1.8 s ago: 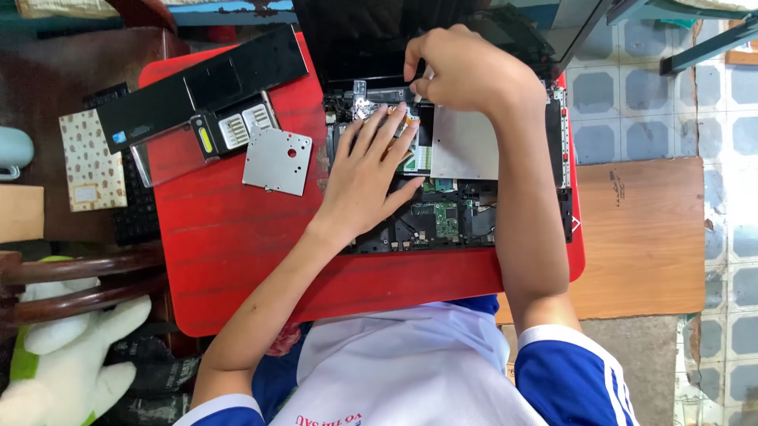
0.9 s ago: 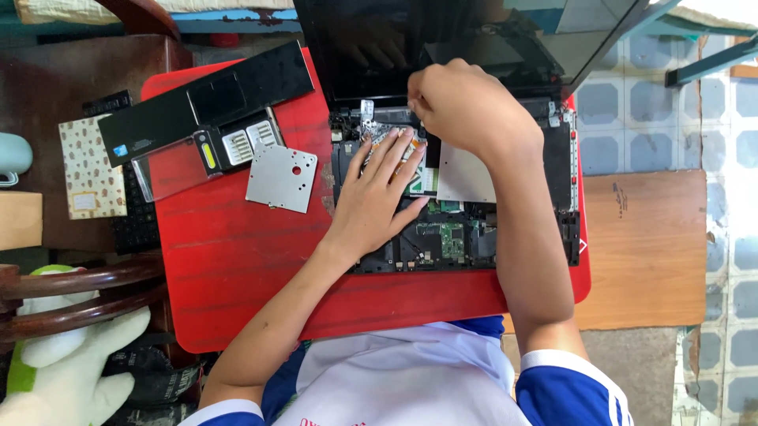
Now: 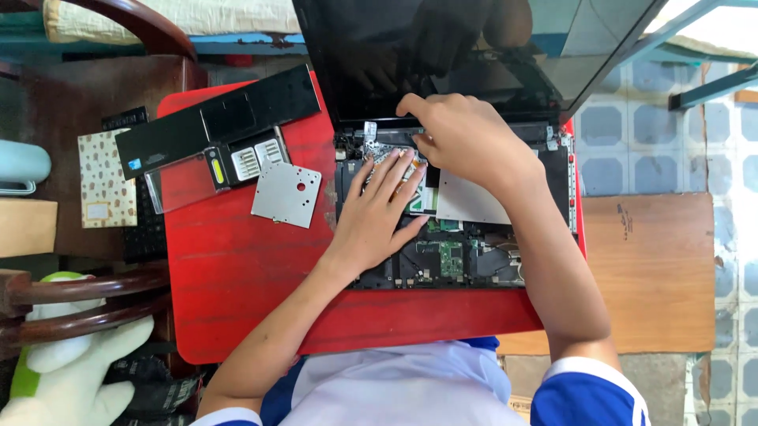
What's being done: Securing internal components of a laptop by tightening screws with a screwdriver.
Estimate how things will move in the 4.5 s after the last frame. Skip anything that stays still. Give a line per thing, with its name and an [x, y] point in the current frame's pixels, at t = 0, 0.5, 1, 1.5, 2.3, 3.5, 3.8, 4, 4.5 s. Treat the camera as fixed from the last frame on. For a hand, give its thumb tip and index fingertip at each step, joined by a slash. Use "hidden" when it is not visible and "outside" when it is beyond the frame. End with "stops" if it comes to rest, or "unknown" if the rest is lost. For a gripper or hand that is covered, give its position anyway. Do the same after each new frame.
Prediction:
small silver screwdriver: [424, 135] [428, 140] [431, 144] [438, 142] [456, 139] [446, 138] [436, 133] [437, 136] [444, 136]
right hand: [421, 139]/[408, 111] [435, 146]/[416, 129] [434, 149]/[425, 136] [429, 146]/[425, 131] [456, 140]/[440, 130] [443, 141]/[428, 124] [430, 136]/[428, 133] [427, 138]/[427, 125] [434, 138]/[429, 121]

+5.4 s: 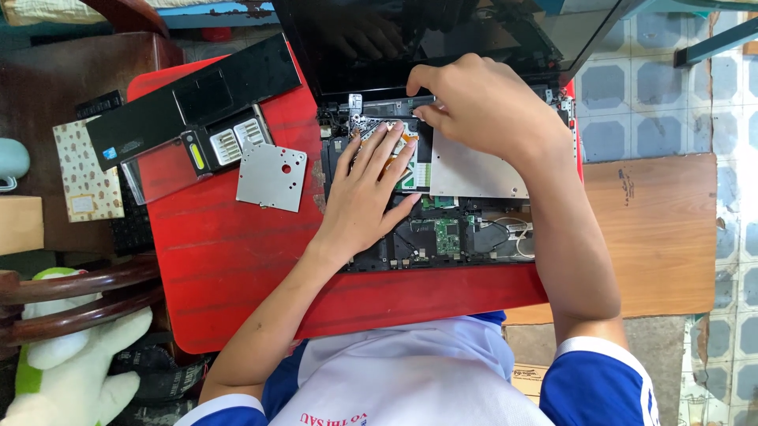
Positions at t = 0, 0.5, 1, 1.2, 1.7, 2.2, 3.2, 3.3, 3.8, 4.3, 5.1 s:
small silver screwdriver: [437, 105] [447, 100] [452, 100] [450, 100] [444, 100] [444, 99] [439, 102] [440, 102] [437, 101] [439, 97] [442, 90]
right hand: [426, 110]/[418, 90] [434, 108]/[427, 88] [441, 109]/[431, 86] [442, 108]/[429, 87] [434, 103]/[431, 91] [436, 102]/[430, 87] [440, 104]/[418, 89] [443, 110]/[419, 91] [439, 106]/[423, 92] [419, 88]/[420, 76] [412, 102]/[423, 90]

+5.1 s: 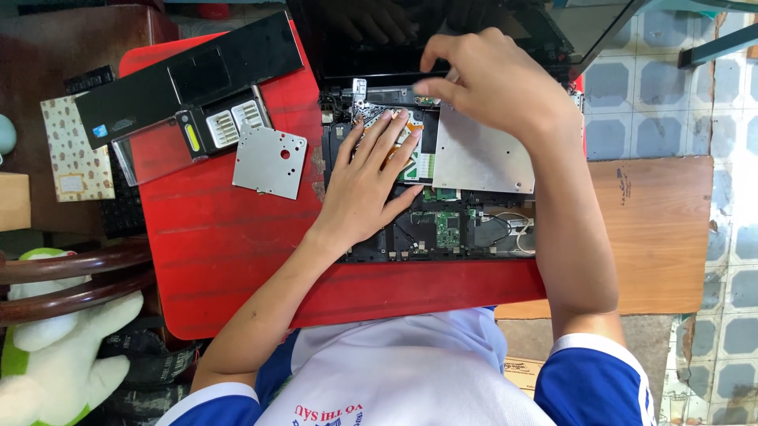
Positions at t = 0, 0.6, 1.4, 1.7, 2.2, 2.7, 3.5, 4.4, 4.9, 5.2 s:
small silver screwdriver: [450, 78] [440, 86] [440, 82] [438, 78] [434, 73] [442, 76] [446, 81] [450, 77] [444, 98] [423, 78]
right hand: [418, 89]/[430, 77] [448, 91]/[418, 75] [439, 90]/[419, 73] [420, 78]/[423, 65] [405, 72]/[432, 62] [432, 75]/[430, 72] [447, 89]/[439, 76] [426, 73]/[440, 64] [438, 71]/[469, 96] [412, 70]/[420, 76]

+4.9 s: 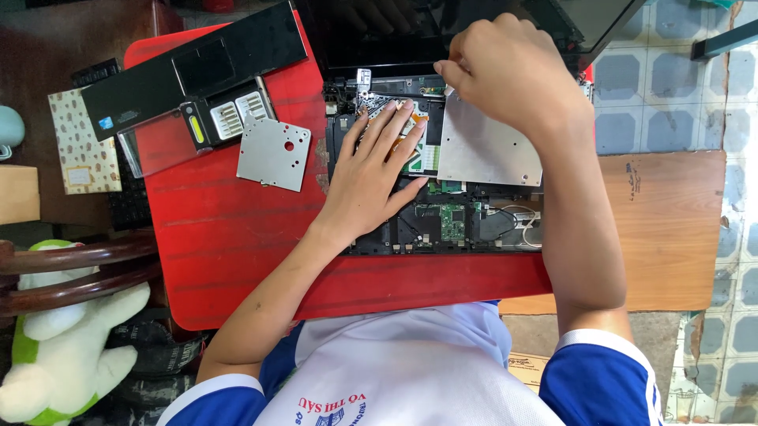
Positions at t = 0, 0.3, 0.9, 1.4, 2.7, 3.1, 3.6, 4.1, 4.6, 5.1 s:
small silver screwdriver: [450, 88] [430, 67] [386, 80] [384, 81] [383, 85] [385, 79] [385, 78] [373, 78] stops
left hand: [427, 173]/[425, 120] [427, 173]/[424, 120] [427, 173]/[420, 127] [427, 172]/[418, 127] [430, 172]/[416, 135] [426, 173]/[422, 131] [427, 172]/[423, 131] [427, 173]/[419, 134] stops
right hand: [445, 60]/[477, 86] [418, 58]/[426, 65] [373, 81]/[381, 81] [376, 84]/[381, 84] [374, 86]/[376, 89] [376, 88]/[378, 84] [372, 82]/[379, 80] [368, 86]/[369, 80] stops

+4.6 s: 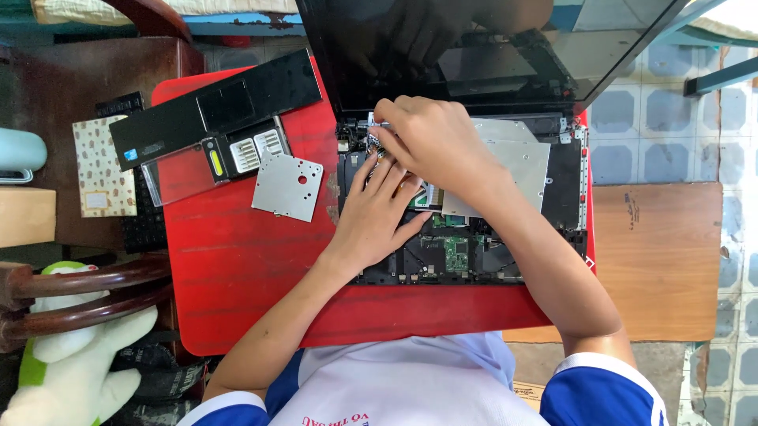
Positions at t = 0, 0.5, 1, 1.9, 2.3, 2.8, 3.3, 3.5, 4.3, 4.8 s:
right hand: [379, 130]/[385, 125] [382, 129]/[380, 124] [383, 132]/[378, 121] [385, 136]/[376, 122] [388, 134]/[379, 122] [388, 133]/[380, 122] [387, 130]/[379, 116] [384, 128]/[378, 120] [382, 130]/[375, 123] [387, 129]/[374, 115]

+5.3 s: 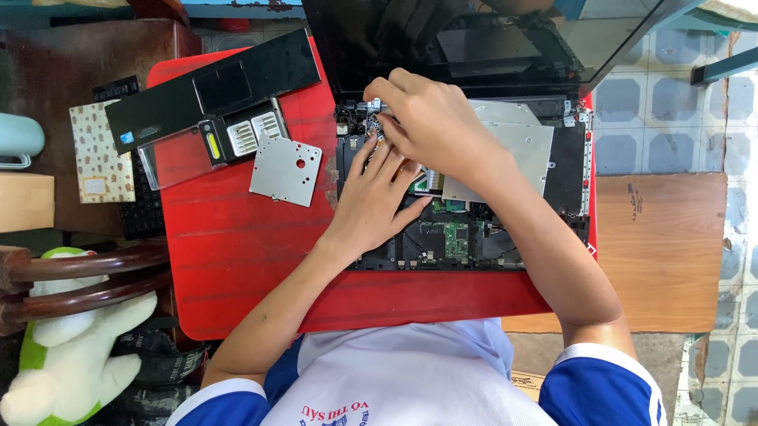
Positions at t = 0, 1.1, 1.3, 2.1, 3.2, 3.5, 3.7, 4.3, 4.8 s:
right hand: [384, 108]/[371, 96] [383, 110]/[365, 89] [385, 111]/[368, 91] [380, 108]/[366, 94] [384, 109]/[365, 93] [369, 106]/[388, 114] [384, 107]/[363, 91] stops

